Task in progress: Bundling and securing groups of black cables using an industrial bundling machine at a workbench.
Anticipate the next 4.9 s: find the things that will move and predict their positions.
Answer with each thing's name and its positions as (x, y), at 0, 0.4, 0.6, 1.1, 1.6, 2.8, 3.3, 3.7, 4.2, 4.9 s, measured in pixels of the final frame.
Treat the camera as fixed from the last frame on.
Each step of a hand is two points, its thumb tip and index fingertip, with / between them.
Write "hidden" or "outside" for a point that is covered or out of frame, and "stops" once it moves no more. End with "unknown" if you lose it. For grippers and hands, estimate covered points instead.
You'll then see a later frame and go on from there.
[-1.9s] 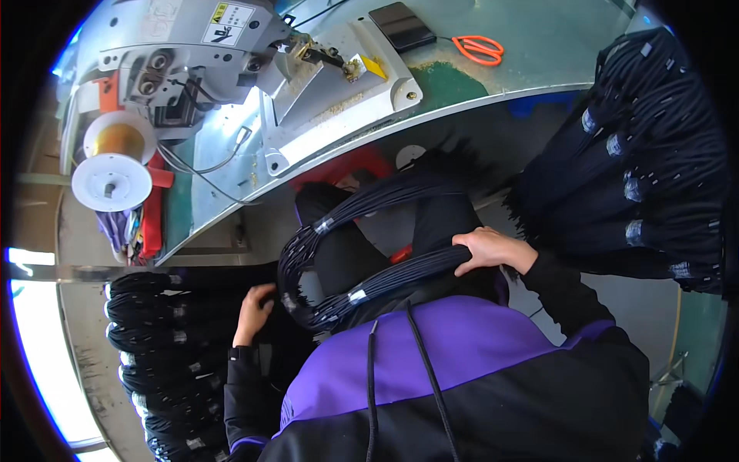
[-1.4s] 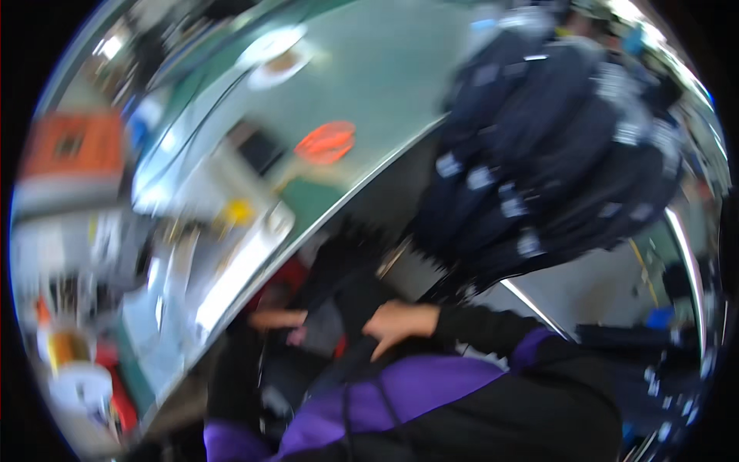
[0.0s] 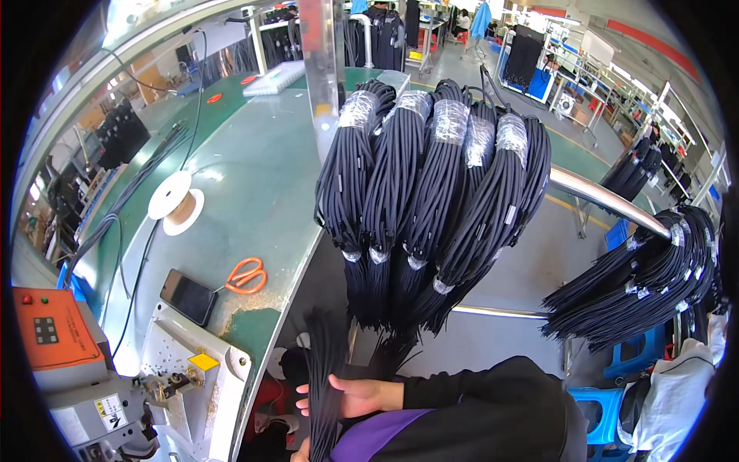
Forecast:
bundle of black cables: (324, 398) (259, 371) (200, 421) outside hidden outside outside outside stops
left hand: (331, 459)/(313, 433) (323, 444)/(305, 420) (298, 444)/(272, 419) unknown
right hand: (331, 376)/(300, 394) (245, 422)/(212, 392) (217, 455)/(185, 433) outside outside outside (226, 454)/(223, 432) (176, 410)/(199, 422) (162, 401)/(180, 416) (166, 397)/(183, 411)

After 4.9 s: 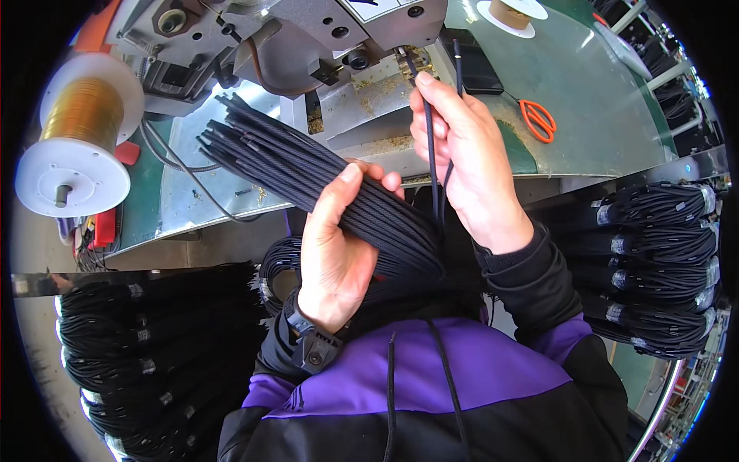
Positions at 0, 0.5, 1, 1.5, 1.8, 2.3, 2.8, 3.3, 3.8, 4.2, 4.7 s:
bundle of black cables: (375, 214) (391, 220) (384, 216) (385, 227) (372, 223) (384, 214) (388, 213) (375, 219) (390, 219) (375, 222) (395, 222)
left hand: (356, 173)/(363, 165) (429, 211)/(429, 206) (400, 196)/(406, 192) (407, 206)/(409, 198) (383, 194)/(389, 188) (410, 199)/(413, 194) (422, 206)/(424, 196) (402, 201)/(407, 195) (414, 208)/(416, 203) (393, 198)/(400, 193) (430, 213)/(427, 203)
right hand: (425, 80)/(415, 110) (414, 131)/(411, 167) (424, 82)/(408, 115) (438, 100)/(420, 141) (422, 76)/(401, 112) (437, 102)/(424, 138) (404, 115)/(395, 142) (435, 97)/(427, 131) (405, 104)/(403, 143) (426, 79)/(417, 116) (405, 145)/(398, 164)

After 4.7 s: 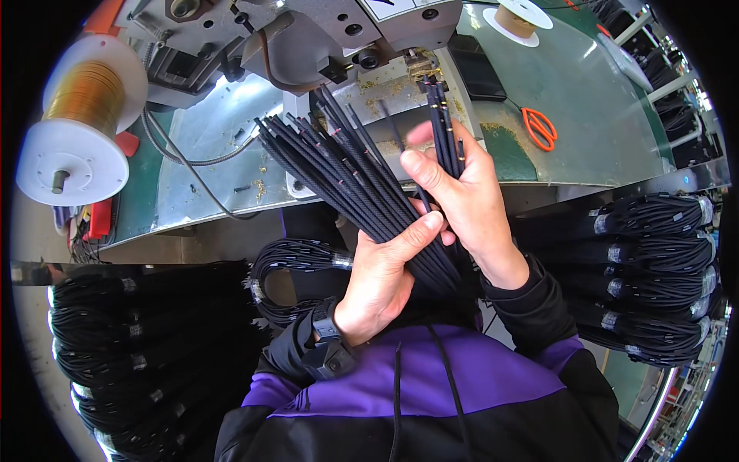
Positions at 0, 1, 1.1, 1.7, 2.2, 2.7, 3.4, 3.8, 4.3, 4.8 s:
bundle of black cables: (398, 225) (392, 219) (388, 219) (371, 220) (380, 218) (383, 215) (381, 215) (379, 223) (381, 217) (371, 222)
left hand: (433, 217)/(430, 208) (421, 207)/(418, 199) (418, 202)/(415, 196) (361, 174)/(370, 170) (403, 193)/(406, 186) (407, 187)/(407, 184) (394, 189)/(402, 181) (401, 198)/(403, 189) (398, 187)/(402, 179) (354, 172)/(371, 169)
right hand: (411, 148)/(403, 167) (408, 157)/(401, 182) (417, 159)/(407, 182) (430, 75)/(414, 98) (439, 113)/(425, 141) (412, 110)/(408, 147) (424, 104)/(407, 132) (447, 113)/(428, 142) (422, 108)/(409, 140) (429, 72)/(419, 103)

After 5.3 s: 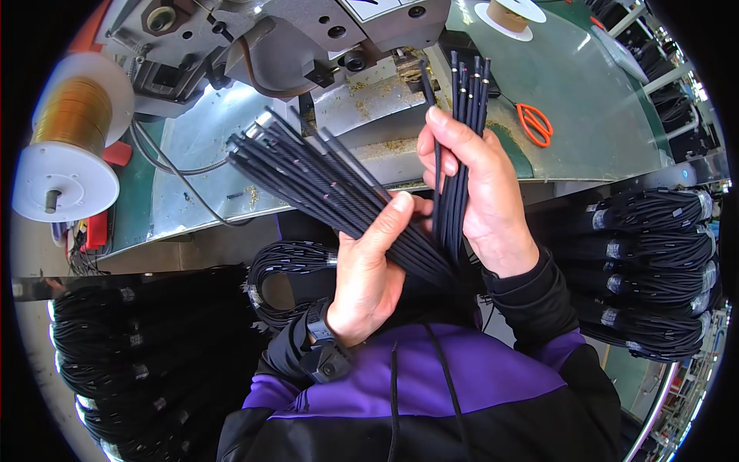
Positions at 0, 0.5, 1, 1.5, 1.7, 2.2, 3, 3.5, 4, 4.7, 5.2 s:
bundle of black cables: (375, 225) (366, 224) (372, 221) (368, 231) (366, 230) (373, 227) (371, 232) (364, 255) (375, 255) (385, 286) (374, 264)
left hand: (401, 199)/(408, 194) (377, 194)/(382, 188) (390, 194)/(389, 184) (365, 187)/(371, 182) (358, 183)/(366, 180) (396, 200)/(403, 200) (342, 188)/(361, 193) (316, 197)/(336, 210) (305, 191)/(321, 205) (294, 232)/(310, 247) (288, 196)/(301, 206)
right hand: (432, 113)/(422, 148) (432, 96)/(428, 131) (415, 94)/(404, 124) (432, 81)/(418, 108) (424, 73)/(411, 99) (437, 101)/(427, 134) (425, 77)/(415, 106) (585, 148)/(603, 123) (703, 338)/(714, 293) unknown

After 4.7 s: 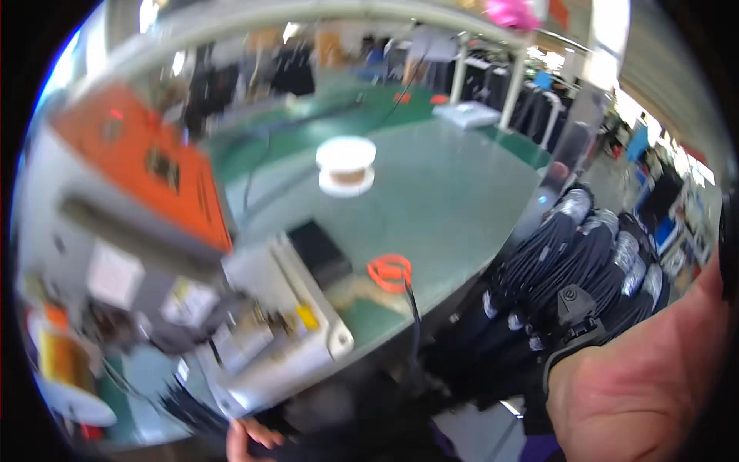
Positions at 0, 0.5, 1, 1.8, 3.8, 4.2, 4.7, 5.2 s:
bundle of black cables: (312, 445) (296, 432) (291, 428) (249, 420) (308, 427) (309, 428) (321, 429) (307, 433)
left hand: (232, 422)/(246, 430) (219, 399)/(229, 405) (210, 402)/(223, 403) (234, 421)/(247, 404) (291, 421)/(293, 412) (274, 418)/(276, 410) (283, 417)/(286, 409) (285, 431)/(289, 424)

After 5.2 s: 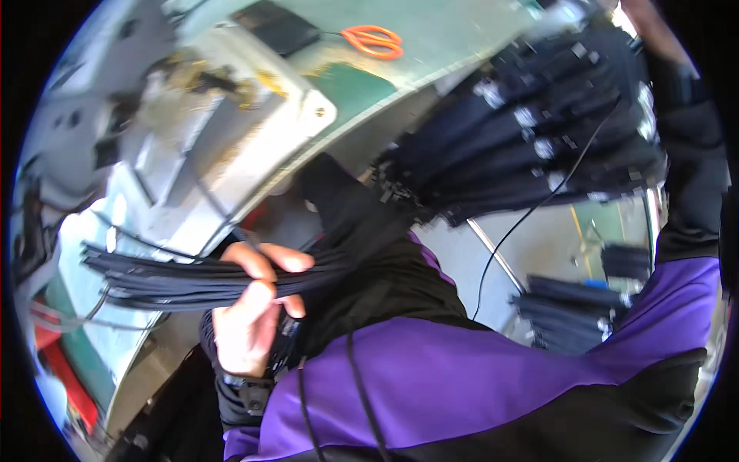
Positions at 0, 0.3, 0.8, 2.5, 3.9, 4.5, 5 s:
bundle of black cables: (289, 277) (279, 291) (295, 263) (191, 272) (191, 244) (194, 244) (200, 243)
left hand: (258, 286)/(259, 272) (241, 325)/(245, 310) (302, 277)/(299, 272) unknown

